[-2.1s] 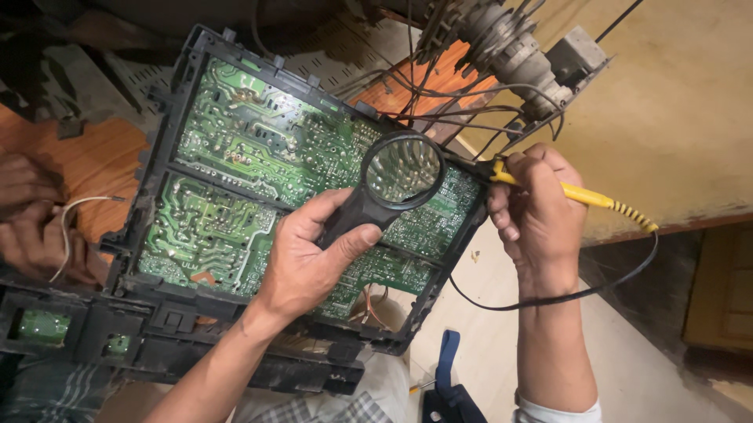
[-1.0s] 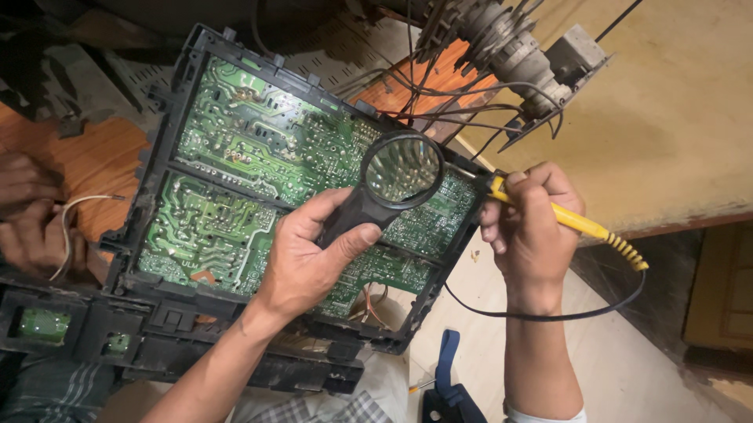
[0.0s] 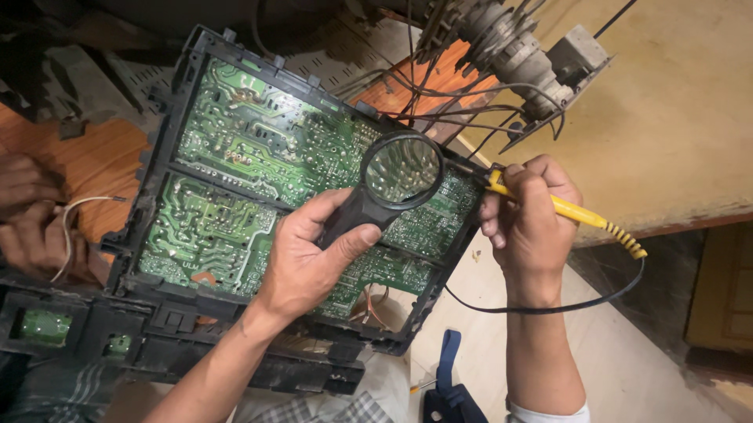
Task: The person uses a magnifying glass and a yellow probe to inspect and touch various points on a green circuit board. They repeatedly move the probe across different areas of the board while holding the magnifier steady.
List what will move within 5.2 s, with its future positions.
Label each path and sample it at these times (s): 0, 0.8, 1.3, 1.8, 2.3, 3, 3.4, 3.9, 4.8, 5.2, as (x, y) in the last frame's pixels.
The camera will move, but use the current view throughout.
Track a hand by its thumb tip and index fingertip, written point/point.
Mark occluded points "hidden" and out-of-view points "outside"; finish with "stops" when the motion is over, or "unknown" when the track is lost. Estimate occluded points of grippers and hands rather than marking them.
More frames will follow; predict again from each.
black magnifying glass: (384, 192) (382, 193) (381, 193) (379, 194) (378, 194) (379, 194) (369, 201) (345, 208) (350, 209) (359, 206)
yellow soldering iron probe: (539, 200) (496, 245) (483, 253) (502, 251) (515, 231) (533, 198) (581, 245) (511, 156) (510, 151) (515, 152)
left hand: (375, 234)/(376, 202) (373, 235)/(373, 202) (371, 235)/(372, 203) (371, 236)/(371, 204) (370, 237)/(371, 205) (372, 237)/(371, 204) (359, 239)/(360, 202) (338, 245)/(337, 205) (345, 246)/(343, 207) (351, 242)/(352, 204)
right hand: (523, 172)/(517, 190) (482, 213)/(479, 229) (467, 219)/(469, 229) (491, 219)/(488, 229) (504, 199)/(500, 219) (519, 174)/(512, 187) (587, 219)/(575, 228) (510, 139)/(506, 153) (501, 132)/(500, 144) (511, 130)/(506, 146)

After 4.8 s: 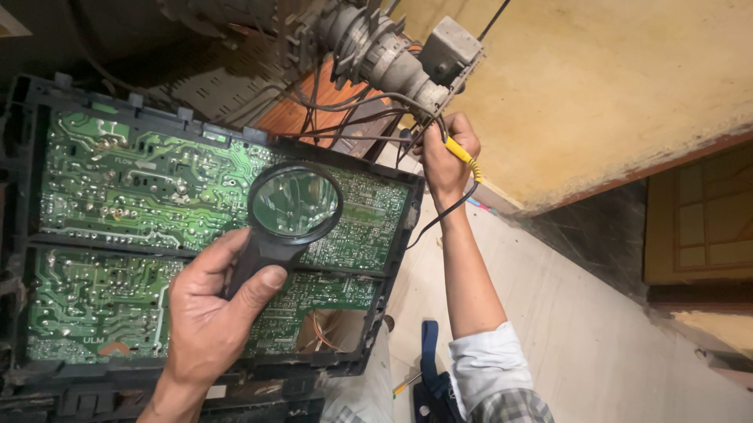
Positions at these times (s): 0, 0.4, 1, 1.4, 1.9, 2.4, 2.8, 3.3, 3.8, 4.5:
black magnifying glass: (279, 234) (287, 230) (307, 213) stops
yellow soldering iron probe: (445, 139) (451, 138) (520, 230) (477, 220) (462, 206) (464, 204) (464, 193) (469, 180) (471, 172) (471, 171)
left hand: (279, 275)/(273, 232) (285, 269)/(280, 228) (304, 260)/(299, 224) stops
right hand: (432, 120)/(434, 133) (443, 117)/(440, 134) (533, 217)/(522, 227) (477, 197)/(469, 204) (445, 177)/(446, 200) (444, 174)/(440, 198) (440, 163)/(435, 189) (440, 153)/(431, 173) (449, 148)/(434, 165) (445, 147)/(426, 159)

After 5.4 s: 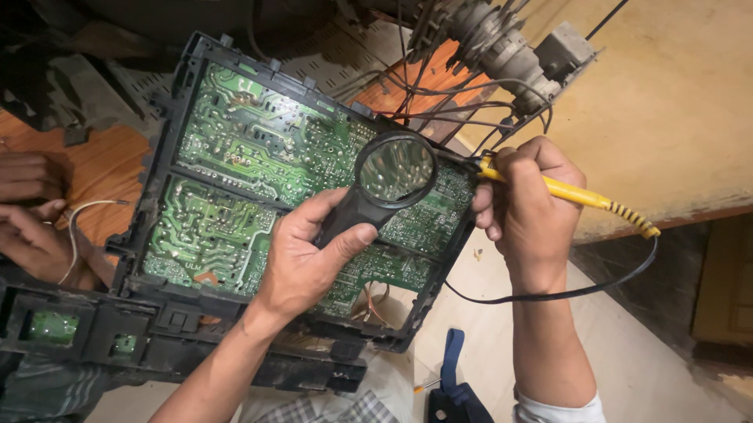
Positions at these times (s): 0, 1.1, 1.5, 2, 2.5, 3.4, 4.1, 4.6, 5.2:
black magnifying glass: (378, 192) (378, 195) (363, 196) (306, 199) (196, 224) (231, 221) (221, 216) (209, 220) (241, 201)
yellow soldering iron probe: (535, 182) (484, 252) (499, 268) (541, 286) (514, 197) (524, 197) (474, 310) (432, 271) (413, 257)
left hand: (371, 233)/(370, 201) (369, 236)/(368, 203) (354, 236)/(354, 200) (301, 241)/(302, 206) (207, 254)/(216, 230) (241, 255)/(245, 219) (226, 256)/(235, 230) (215, 253)/(224, 228) (244, 238)/(251, 205)
right hand: (519, 157)/(506, 174) (496, 235)/(484, 242) (514, 252)/(499, 260) (563, 287)/(549, 284) (526, 197)/(516, 190) (539, 192)/(525, 191) (471, 295)/(477, 289) (426, 252)/(429, 251) (403, 239)/(413, 236)

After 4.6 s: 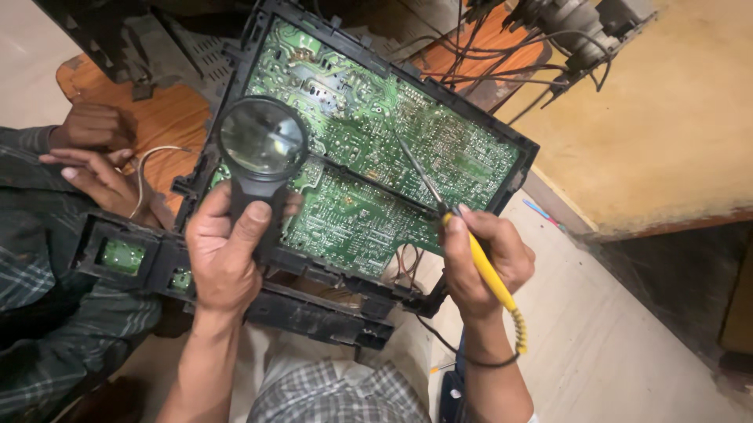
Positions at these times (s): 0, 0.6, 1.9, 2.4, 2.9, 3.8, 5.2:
black magnifying glass: (259, 174) (289, 158) (296, 154) (299, 153) (274, 161) (286, 167) (323, 151)
yellow soldering iron probe: (465, 239) (448, 222) (449, 220) (457, 221) (559, 192) (570, 186) (458, 221)
left hand: (263, 204)/(271, 183) (291, 192)/(297, 163) (298, 184)/(307, 162) (300, 185)/(306, 162) (277, 192)/(284, 172) (293, 199)/(297, 175) (324, 182)/(326, 156)
right hand: (459, 220)/(463, 219) (439, 204)/(449, 202) (443, 205)/(447, 204) (453, 202)/(452, 206) (574, 183)/(558, 186) (587, 175)/(570, 183) (448, 202)/(453, 205)

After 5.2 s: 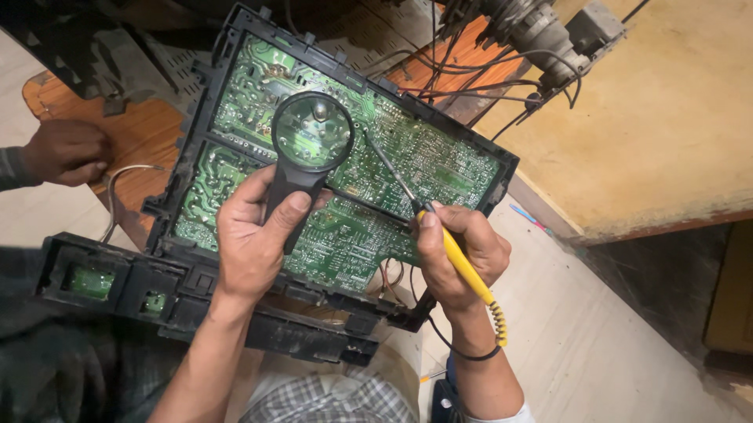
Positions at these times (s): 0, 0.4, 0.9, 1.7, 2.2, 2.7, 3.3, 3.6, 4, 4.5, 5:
black magnifying glass: (302, 166) (299, 174) (298, 168) (299, 166) (356, 187) (399, 180) stops
yellow soldering iron probe: (441, 234) (440, 234) (442, 234) (449, 234) (506, 231) (477, 246) (465, 237) (449, 241) (441, 243) (439, 243) (446, 245)
left hand: (304, 198)/(306, 170) (299, 207)/(303, 182) (297, 200)/(305, 174) (298, 198)/(306, 174) (346, 222)/(349, 191) (388, 215)/(390, 187) (385, 212)/(389, 186) stops
right hand: (431, 215)/(436, 218) (430, 215)/(434, 218) (432, 214)/(435, 219) (447, 214)/(443, 222) (525, 220)/(510, 226) (497, 238)/(482, 227) (486, 226)/(463, 214) (467, 234)/(454, 222) (452, 240)/(446, 226) (449, 240)/(443, 228) (450, 239)/(450, 224)

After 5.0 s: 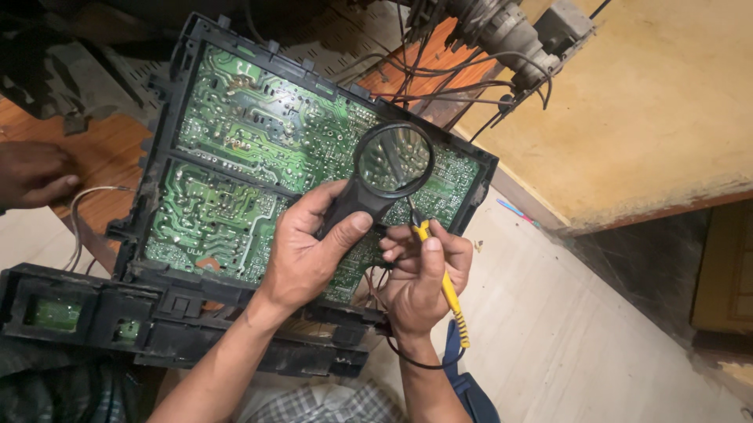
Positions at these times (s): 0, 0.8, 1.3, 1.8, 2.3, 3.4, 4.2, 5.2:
black magnifying glass: (375, 183) (373, 183) (374, 183) (375, 183) (374, 183) (374, 178) (309, 184) (311, 187)
yellow soldering iron probe: (432, 248) (428, 252) (429, 251) (429, 252) (427, 251) (434, 248) (531, 166) (518, 135)
left hand: (364, 219)/(368, 191) (363, 218)/(367, 189) (363, 219)/(368, 189) (363, 219)/(368, 189) (364, 219)/(368, 189) (364, 214)/(370, 185) (304, 216)/(311, 184) (306, 220)/(311, 189)
right hand: (436, 242)/(435, 227) (424, 243)/(426, 224) (423, 240)/(424, 223) (422, 241)/(424, 224) (421, 241)/(424, 223) (428, 237)/(429, 223) (537, 161)/(535, 154) (511, 122)/(509, 122)

